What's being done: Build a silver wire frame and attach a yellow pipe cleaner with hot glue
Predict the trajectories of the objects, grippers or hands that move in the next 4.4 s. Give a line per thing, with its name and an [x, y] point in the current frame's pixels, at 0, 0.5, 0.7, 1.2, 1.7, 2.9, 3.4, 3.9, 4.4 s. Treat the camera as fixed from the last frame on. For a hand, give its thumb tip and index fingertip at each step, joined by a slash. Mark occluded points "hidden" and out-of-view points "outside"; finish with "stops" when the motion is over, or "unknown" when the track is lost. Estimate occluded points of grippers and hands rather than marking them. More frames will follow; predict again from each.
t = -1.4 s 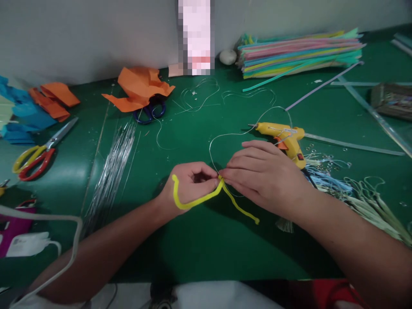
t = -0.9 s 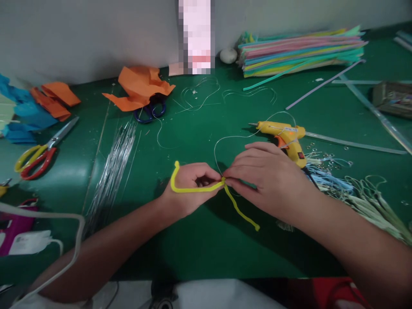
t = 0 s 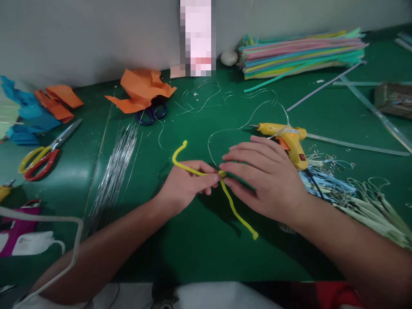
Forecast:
silver wire frame: [233, 130] [245, 137] [244, 136] [244, 140] [244, 140] [257, 138] [257, 125] [254, 126] [250, 126]
left hand: [222, 178]/[216, 181] [217, 171]/[213, 175] [219, 173]/[214, 176] [220, 179]/[213, 179] [220, 178]/[213, 181] stops

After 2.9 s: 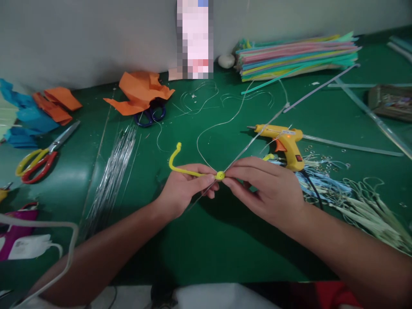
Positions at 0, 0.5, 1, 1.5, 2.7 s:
silver wire frame: [254, 140] [253, 127] [250, 128] [246, 128] [236, 127]

